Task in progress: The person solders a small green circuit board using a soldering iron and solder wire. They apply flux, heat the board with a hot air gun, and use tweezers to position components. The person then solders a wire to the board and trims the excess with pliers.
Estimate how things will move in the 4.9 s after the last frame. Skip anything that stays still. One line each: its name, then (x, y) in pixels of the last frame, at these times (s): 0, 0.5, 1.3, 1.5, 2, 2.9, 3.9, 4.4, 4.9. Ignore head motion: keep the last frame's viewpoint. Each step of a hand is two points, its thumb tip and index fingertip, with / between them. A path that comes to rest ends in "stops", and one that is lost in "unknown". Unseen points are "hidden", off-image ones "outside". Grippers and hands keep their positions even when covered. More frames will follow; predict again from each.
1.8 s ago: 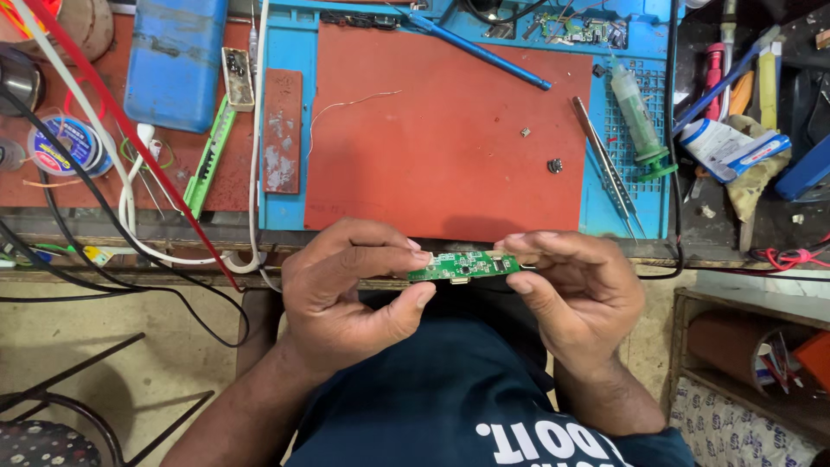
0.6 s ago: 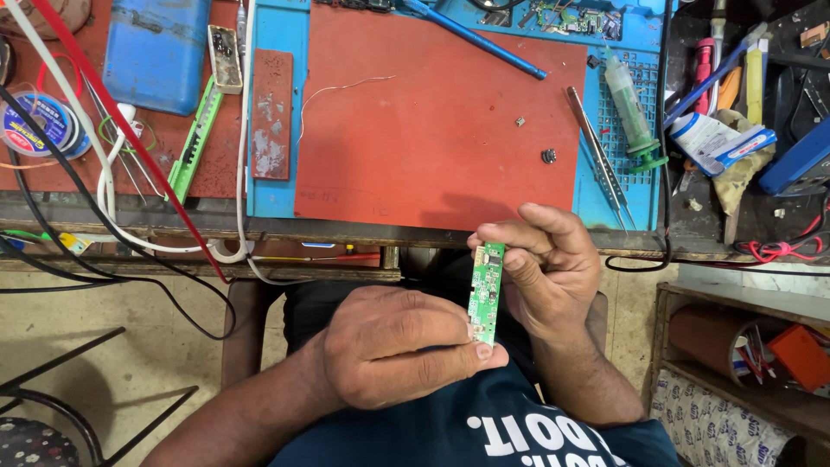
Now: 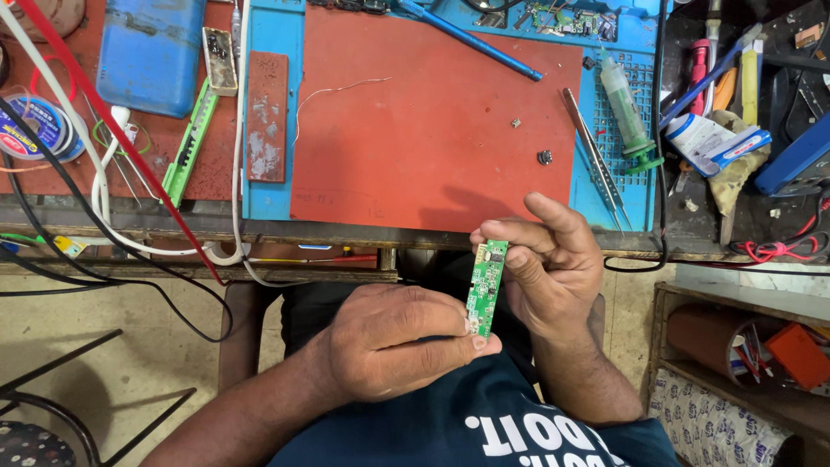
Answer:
small green circuit board: (485, 288) (482, 278) (454, 252) (454, 251) (458, 255) hidden (459, 153) (467, 172) (455, 170)
flux syringe with green plunger: (625, 112) (625, 112) (625, 112) (625, 112) (625, 112) (625, 112) (697, 117) (618, 223) (609, 195)
left hand: (491, 353)/(482, 342) (478, 329)/(461, 323) (396, 254)/(398, 233) (403, 258)/(403, 234) (442, 288)/(414, 225) (513, 463)/(544, 406) (449, 163)/(475, 127) (460, 180)/(472, 125) (449, 192)/(457, 148)
right hand: (517, 256)/(533, 197) (522, 260)/(544, 197) (500, 267)/(510, 236) (503, 260)/(513, 235) (502, 275)/(523, 251) (544, 255)/(558, 256) (678, 135)/(710, 109) (617, 261)/(622, 222) (636, 239)/(644, 222)

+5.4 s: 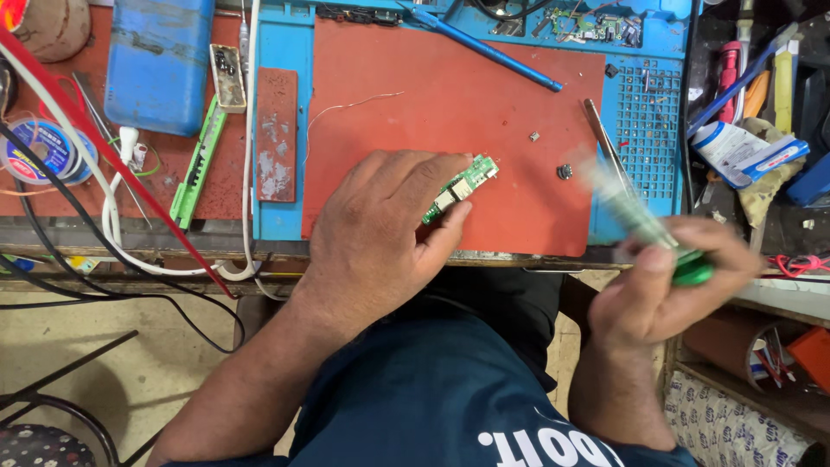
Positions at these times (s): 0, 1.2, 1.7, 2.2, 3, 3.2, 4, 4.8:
small green circuit board: (460, 188) (441, 160) (441, 160) (440, 156) (438, 138) stops
flux syringe with green plunger: (635, 218) (644, 157) stops
metal tweezers: (610, 156) hidden (569, 200) (503, 164) (578, 220) (602, 257) (551, 268) (539, 265)
black hot air gun: hidden hidden hidden hidden (92, 426) outside (178, 393) (166, 353)
left hand: (460, 208)/(462, 160) outside outside outside (71, 459)/outside (274, 465)/outside (400, 312)/(244, 261) (379, 284)/(229, 217)

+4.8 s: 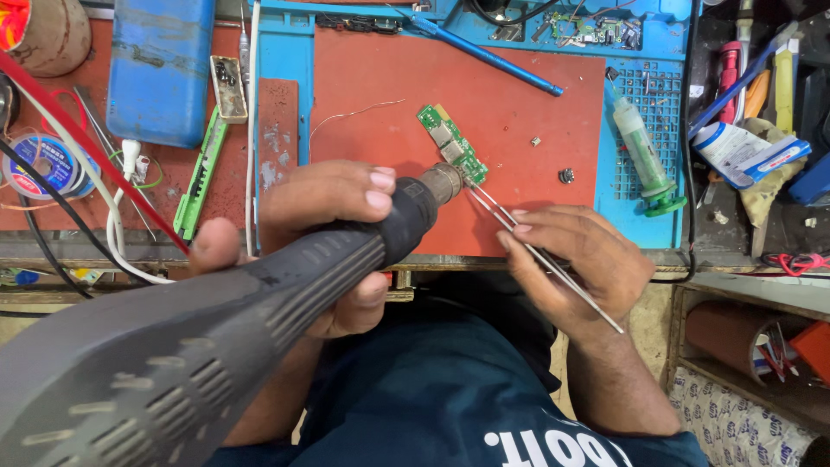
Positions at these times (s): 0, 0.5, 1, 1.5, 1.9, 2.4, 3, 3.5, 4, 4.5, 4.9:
small green circuit board: (451, 145) (451, 145) (448, 167) (502, 193) stops
metal tweezers: (545, 257) (550, 217) (462, 147) (624, 211) (620, 206) (582, 225) (578, 223) (576, 221) (576, 222) (590, 219) (587, 218)
black hot air gun: (195, 337) (134, 378) outside (139, 361) (203, 210) (196, 218) (185, 193) (189, 198) (190, 213) (198, 218) (210, 229)
left hand: (388, 274)/(250, 212) (333, 338)/(285, 246) (232, 425)/(223, 311) (368, 286)/(177, 217) (449, 198)/(411, 99) (432, 212)/(389, 96) (423, 208)/(403, 125) (430, 211)/(401, 118) (427, 211)/(416, 139) (429, 211)/(415, 135) (427, 207)/(419, 130)
right hand: (508, 234)/(529, 228) (546, 200)/(505, 172) (495, 158)/(462, 132) (603, 187)/(608, 164) (608, 203)/(603, 204) (543, 215)/(569, 202) (540, 211)/(566, 201) (537, 211)/(565, 198) (538, 212)/(564, 207) (558, 209)/(584, 203) (556, 208)/(581, 208)

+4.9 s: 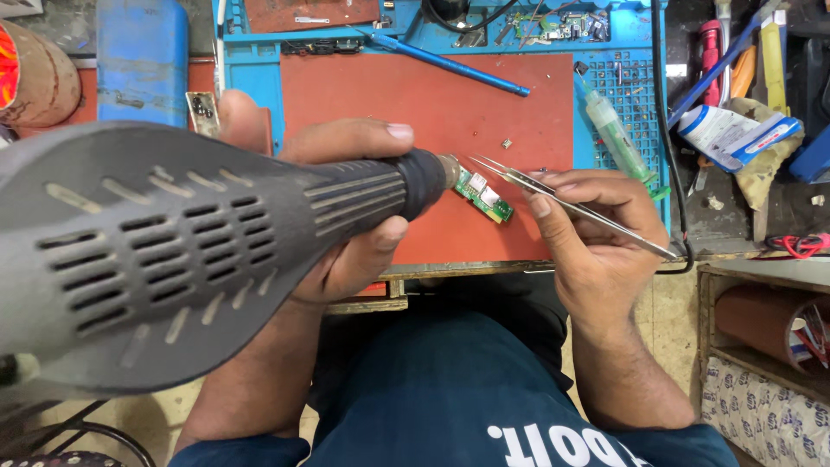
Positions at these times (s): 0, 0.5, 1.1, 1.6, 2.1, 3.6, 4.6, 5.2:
black hot air gun: (192, 244) (163, 207) (187, 228) (191, 194) (187, 200) (189, 166) stops
left hand: (398, 208)/(383, 136) (387, 204)/(363, 134) (400, 210)/(381, 133) (402, 198)/(378, 127) (402, 198)/(382, 132) (400, 185)/(373, 130) (400, 185)/(369, 123) (400, 188)/(365, 127)
right hand: (541, 200)/(566, 197) (535, 201)/(561, 198) (538, 191)/(566, 193) (527, 194)/(552, 196) (523, 194)/(547, 192) (518, 192)/(544, 189) (524, 185)/(553, 178) (525, 185)/(554, 176)

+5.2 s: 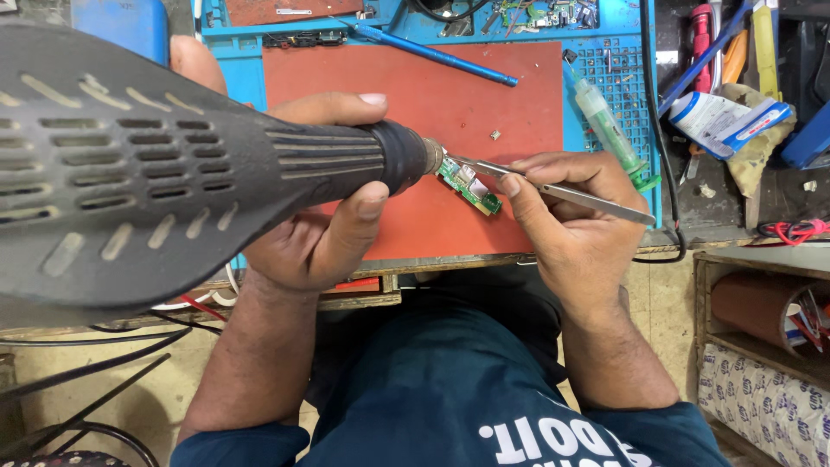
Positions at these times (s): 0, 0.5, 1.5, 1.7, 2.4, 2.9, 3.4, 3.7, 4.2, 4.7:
small green circuit board: (468, 184) (468, 184) (468, 184) (468, 184) (468, 184) (468, 184) (468, 184) (442, 190) (387, 203) (398, 196)
flux syringe with green plunger: (608, 130) (608, 130) (608, 130) (608, 130) (608, 130) (608, 130) (608, 130) (596, 142) (606, 251) (556, 230)
metal tweezers: (552, 189) (563, 181) (598, 209) (612, 219) (658, 266) (668, 151) (612, 95) (616, 142) stops
black hot air gun: (162, 163) (79, 305) outside outside hidden hidden hidden hidden hidden hidden
tiny silver connector: hidden (450, 126) (315, 135) stops
left hand: (381, 187)/(343, 126) (285, 278)/(220, 163) outside outside (129, 238)/(125, 199) (227, 246)/(185, 206) (485, 234)/(414, 122) (477, 219)/(406, 84) (415, 241)/(337, 117) (401, 219)/(374, 129)
right hand: (512, 182)/(540, 173) (525, 171)/(557, 168) (558, 191)/(594, 195) (577, 213)/(599, 221) (658, 264)/(675, 258) (663, 166)/(683, 171) (632, 141)/(649, 135) (593, 149)/(622, 129) (626, 295)/(628, 226) (584, 246)/(604, 234)

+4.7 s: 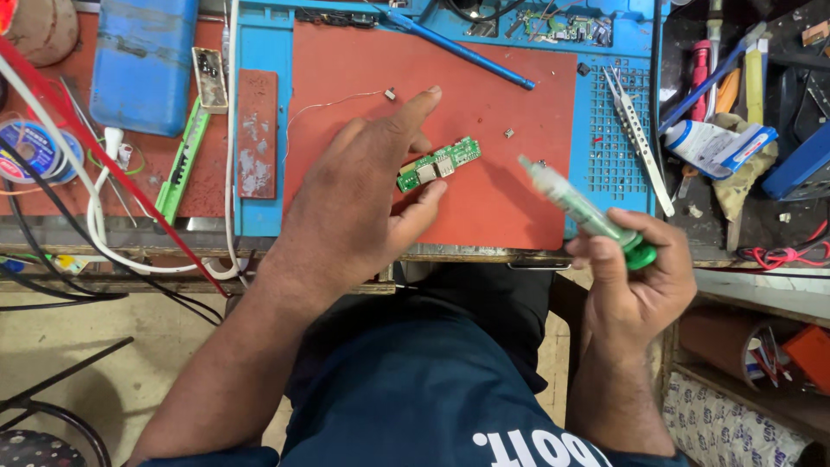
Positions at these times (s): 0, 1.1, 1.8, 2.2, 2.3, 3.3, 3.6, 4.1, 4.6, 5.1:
flux syringe with green plunger: (584, 213) (562, 203) (557, 201) (562, 206) (562, 205) (547, 202) (548, 204) (544, 203) (552, 203) (560, 202)
left hand: (437, 189)/(431, 92) (439, 187)/(447, 119) (442, 191)/(448, 120) (439, 192)/(445, 122) (438, 193)/(444, 122) (441, 192)/(445, 120) stops

